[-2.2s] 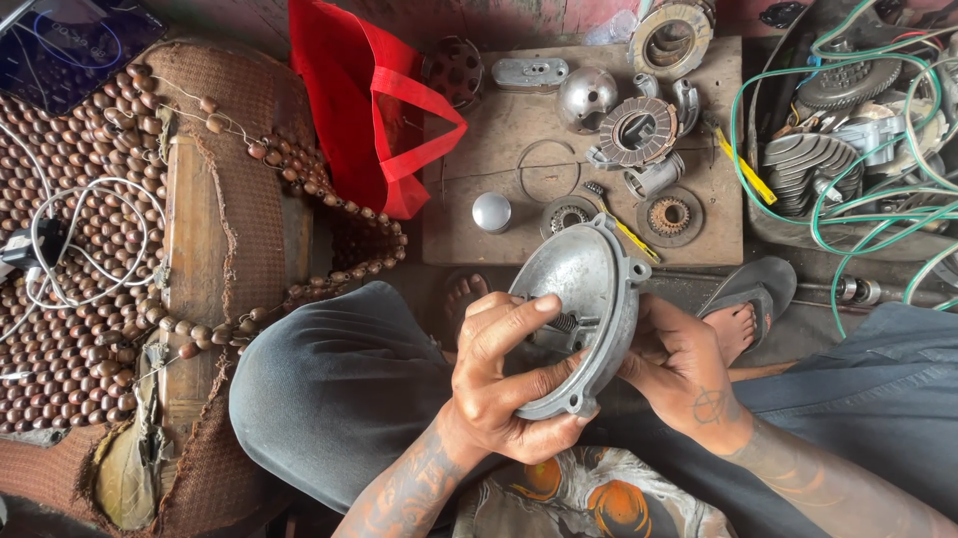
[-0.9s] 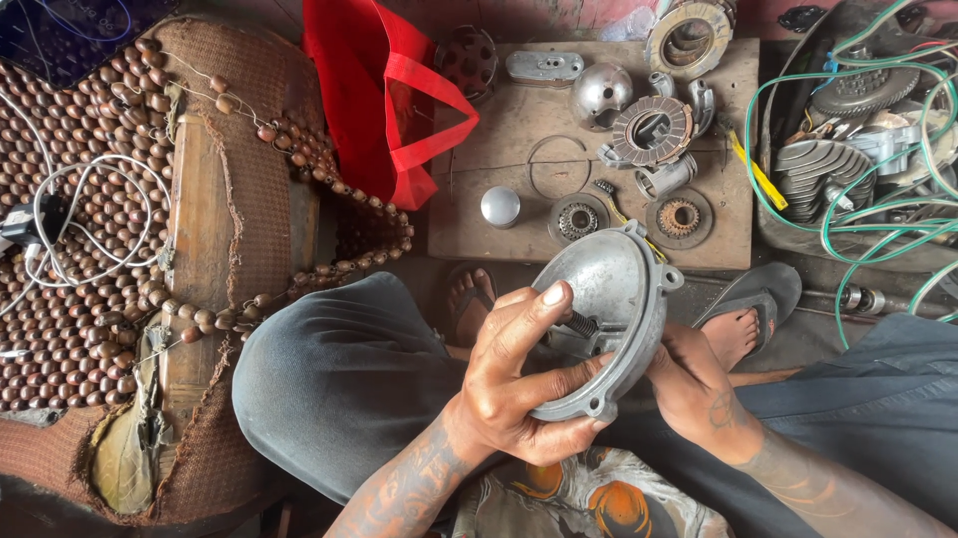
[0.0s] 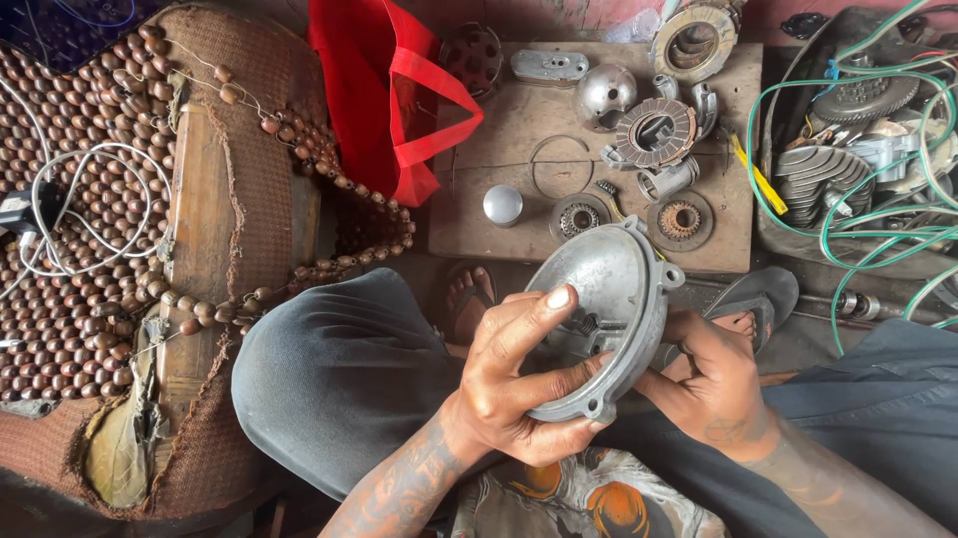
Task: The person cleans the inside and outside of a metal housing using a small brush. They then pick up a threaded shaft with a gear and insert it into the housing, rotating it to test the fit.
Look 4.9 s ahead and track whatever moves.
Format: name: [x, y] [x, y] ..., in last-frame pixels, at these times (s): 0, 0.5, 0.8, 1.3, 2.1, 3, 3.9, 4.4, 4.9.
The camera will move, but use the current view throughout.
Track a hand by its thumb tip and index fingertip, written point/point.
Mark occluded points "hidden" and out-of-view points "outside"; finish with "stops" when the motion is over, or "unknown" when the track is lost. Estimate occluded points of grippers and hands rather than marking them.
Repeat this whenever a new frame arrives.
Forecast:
threaded shaft with gear: [581, 321] [592, 327] [588, 324] [581, 321] [583, 324] [589, 329] [588, 324] [591, 328] [600, 336]
right hand: [622, 365]/[650, 341] [627, 357]/[636, 337] [616, 365]/[627, 323] [620, 365]/[646, 343] [637, 362]/[650, 372] [638, 367]/[665, 370] [641, 338]/[626, 360] [643, 365]/[661, 364] [638, 379]/[649, 383]

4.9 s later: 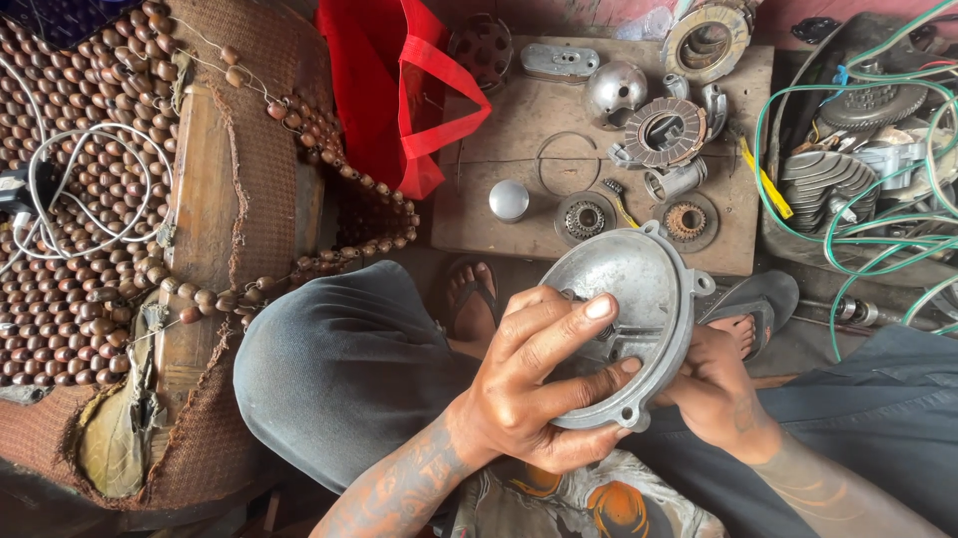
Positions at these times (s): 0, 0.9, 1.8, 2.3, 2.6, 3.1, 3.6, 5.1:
right hand: [644, 377]/[655, 381] [640, 348]/[635, 363] [654, 364]/[670, 374] [635, 376]/[635, 320] [638, 376]/[654, 356] [637, 381]/[688, 379] [636, 381]/[685, 375] [658, 369]/[650, 357]

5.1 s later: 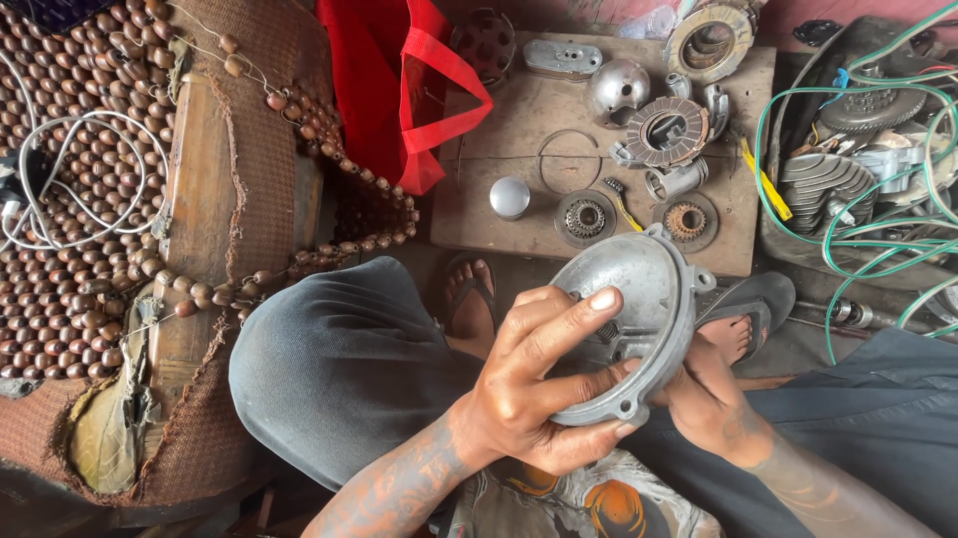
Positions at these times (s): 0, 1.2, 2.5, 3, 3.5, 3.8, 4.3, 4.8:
round gray metal housing: [626, 323] [620, 304] [623, 312] [620, 310] [629, 318] stops
threaded shaft with gear: [606, 330] [579, 295] [593, 314] [592, 312] [602, 323] stops
left hand: [620, 424]/[635, 366] [620, 373]/[606, 359] [628, 401]/[619, 365] [626, 399]/[621, 360] [633, 415]/[638, 363] [627, 410]/[633, 361] [627, 410]/[627, 365] [630, 409]/[623, 368]
right hand: [658, 367]/[651, 355] [628, 352]/[652, 330] [643, 342]/[632, 348] [661, 332]/[622, 332] [657, 355]/[662, 371] [661, 371]/[650, 340] [650, 352]/[662, 376] [650, 360]/[639, 352]

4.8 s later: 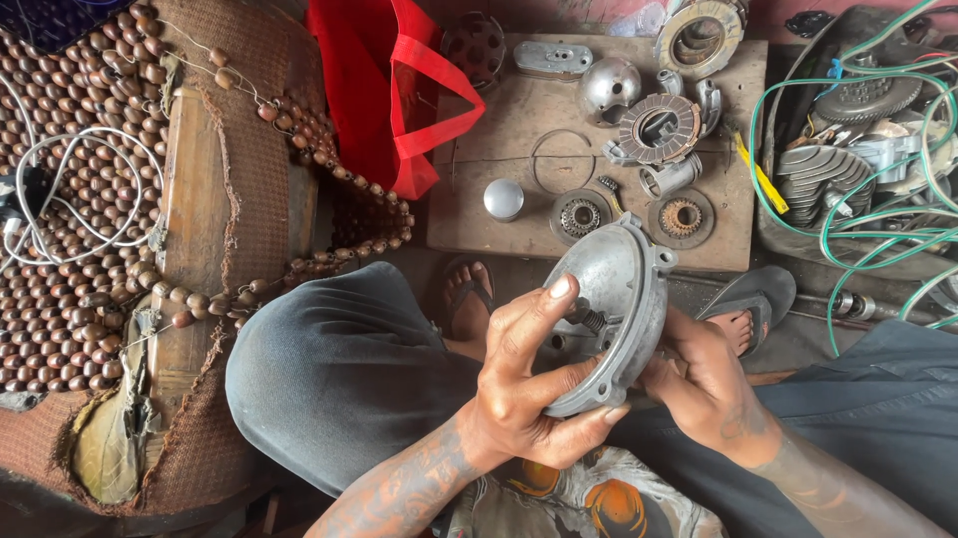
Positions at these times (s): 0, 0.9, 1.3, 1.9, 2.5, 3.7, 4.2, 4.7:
threaded shaft with gear: [590, 318] [590, 323] [586, 316] [592, 318] [636, 342] hidden [632, 337] [625, 331]
left hand: [613, 406]/[607, 366] [613, 410]/[617, 373] [608, 400]/[604, 372] [612, 400]/[614, 359] [597, 392]/[593, 351] [608, 407]/[612, 362] [600, 401]/[590, 369] [597, 388]/[581, 365]
right hand: [637, 357]/[628, 349] [659, 367]/[643, 338] [625, 360]/[623, 343] [626, 362]/[614, 341] [628, 365]/[654, 348] [650, 322]/[644, 397] [641, 340]/[638, 384] [620, 358]/[632, 332]

